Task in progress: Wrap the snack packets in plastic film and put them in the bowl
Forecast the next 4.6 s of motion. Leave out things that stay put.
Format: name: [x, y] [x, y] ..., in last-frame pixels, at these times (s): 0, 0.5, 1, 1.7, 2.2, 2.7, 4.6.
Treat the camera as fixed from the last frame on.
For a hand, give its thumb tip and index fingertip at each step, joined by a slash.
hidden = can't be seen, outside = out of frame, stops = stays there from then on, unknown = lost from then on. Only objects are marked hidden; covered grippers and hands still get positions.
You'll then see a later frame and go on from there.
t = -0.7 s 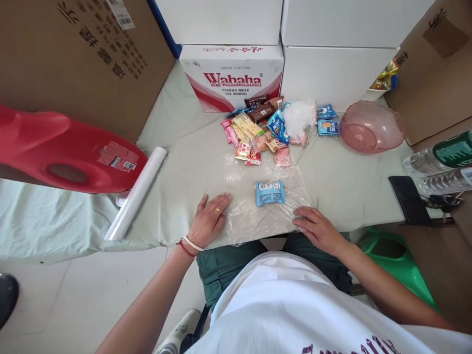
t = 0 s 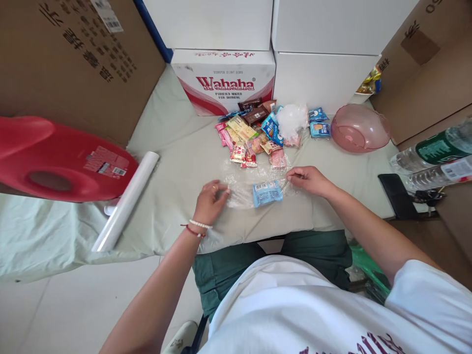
light blue snack packet: [267, 194] [263, 195] [268, 193] [263, 194] [267, 192] [268, 192] [345, 129]
clear plastic film sheet: [256, 187] [248, 190] [256, 188] [261, 196] [280, 191] [275, 193] [343, 131]
left hand: [227, 190]/[227, 191] [238, 223]/[248, 209] [257, 207]/[265, 192] [223, 197]/[216, 190] [274, 200]/[272, 194] [273, 210]/[277, 195] [233, 215]/[236, 205]
right hand: [289, 178]/[285, 179] [267, 193]/[262, 191] [261, 169]/[258, 164] [270, 205]/[256, 204] [271, 211]/[266, 210] [289, 190]/[289, 189] [339, 111]/[334, 114]

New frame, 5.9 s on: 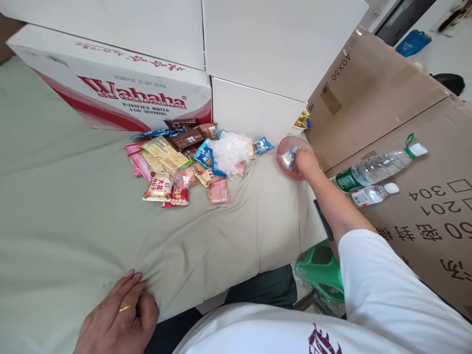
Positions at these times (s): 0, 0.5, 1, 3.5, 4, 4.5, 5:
small blue snack packet: [290, 156] hidden hidden [291, 170] stops
small blue snack packet: [263, 146] [263, 146] [263, 144] [289, 155] stops
clear plastic film sheet: hidden hidden hidden [264, 161] [264, 161] [247, 208] [235, 263]

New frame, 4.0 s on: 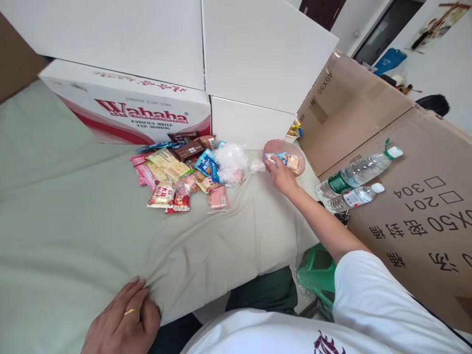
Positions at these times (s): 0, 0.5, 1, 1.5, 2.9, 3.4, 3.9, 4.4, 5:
clear plastic film sheet: [257, 166] [245, 210] [234, 261] [212, 254] [201, 271] [206, 274] [205, 275] [192, 260] [197, 243]
crumpled ball of plastic film: [231, 162] [231, 162] [231, 162] [231, 162] [231, 162] [231, 162] [248, 151] [251, 148] [251, 152]
right hand: [273, 172]/[264, 163] [256, 210]/[258, 209] [253, 247]/[253, 242] [240, 235]/[240, 234] [278, 190]/[291, 180] [260, 157]/[258, 149] [244, 151]/[250, 144] [239, 160]/[248, 141] [243, 221]/[241, 218]

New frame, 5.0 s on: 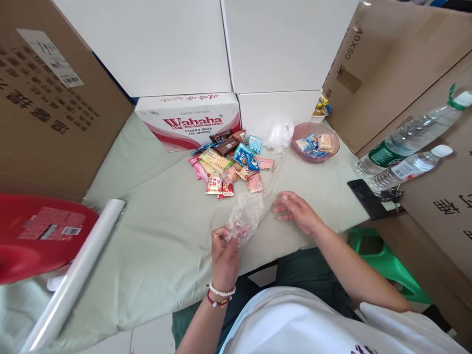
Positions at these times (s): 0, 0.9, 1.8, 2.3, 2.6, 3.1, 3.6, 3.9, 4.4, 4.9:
clear plastic film sheet: [246, 214] [256, 217] [246, 213] [250, 220] [247, 219] [249, 227] [254, 225] [254, 215] [279, 201] [270, 210]
left hand: [236, 232]/[227, 234] [223, 236]/[219, 233] [238, 235]/[229, 235] [218, 228]/[218, 234] [222, 235]/[220, 239] [219, 220]/[214, 224] [209, 217]/[210, 220] [215, 218]/[204, 217] [232, 214]/[234, 224] [255, 214]/[253, 218]
right hand: [281, 196]/[279, 195] [285, 199]/[285, 198] [239, 226]/[242, 226] [273, 202]/[274, 205] [263, 199]/[266, 202] [264, 209]/[264, 213] [286, 217]/[288, 218] [284, 216]/[285, 217] [282, 219]/[282, 223] [274, 222]/[276, 223]

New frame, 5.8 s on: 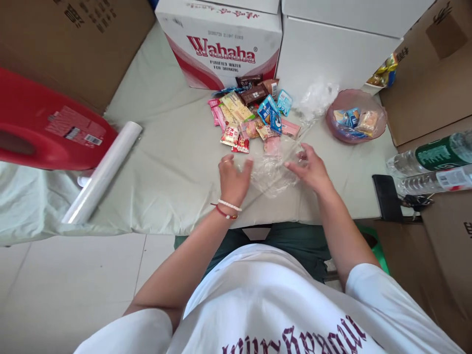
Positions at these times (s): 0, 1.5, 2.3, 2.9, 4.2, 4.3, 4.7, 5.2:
clear plastic film sheet: [271, 171] [264, 190] [252, 194] stops
pink wafer packet: [249, 130] [249, 130] [249, 130] [249, 130] [249, 130] [248, 130] [265, 112] [241, 193]
right hand: [289, 163]/[298, 150] [253, 216]/[256, 211] [306, 231]/[301, 213] [239, 251]/[228, 244] [258, 139]/[253, 132] [253, 135]/[248, 123] [259, 124]/[259, 121] [250, 202]/[239, 194]

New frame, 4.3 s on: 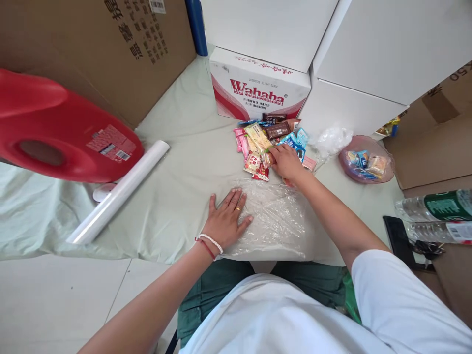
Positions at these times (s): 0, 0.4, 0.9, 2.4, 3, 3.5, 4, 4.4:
pink wafer packet: [271, 158] [295, 149] [261, 222] [268, 227] stops
pink wafer packet: [290, 178] [290, 178] [290, 178] [312, 171] [273, 218] [267, 215] [265, 220] [265, 220]
left hand: [251, 217]/[248, 194] [251, 217]/[249, 194] [245, 214]/[249, 195] [246, 214]/[249, 197] [247, 215]/[249, 197] [248, 217]/[248, 198] [230, 218]/[230, 197] [230, 263]/[238, 241]
right hand: [274, 163]/[270, 151] [287, 157]/[285, 154] [267, 232]/[256, 222] [305, 185]/[308, 174] [276, 231]/[273, 216] [270, 227]/[271, 216] [280, 260]/[275, 237] [294, 253]/[284, 252]

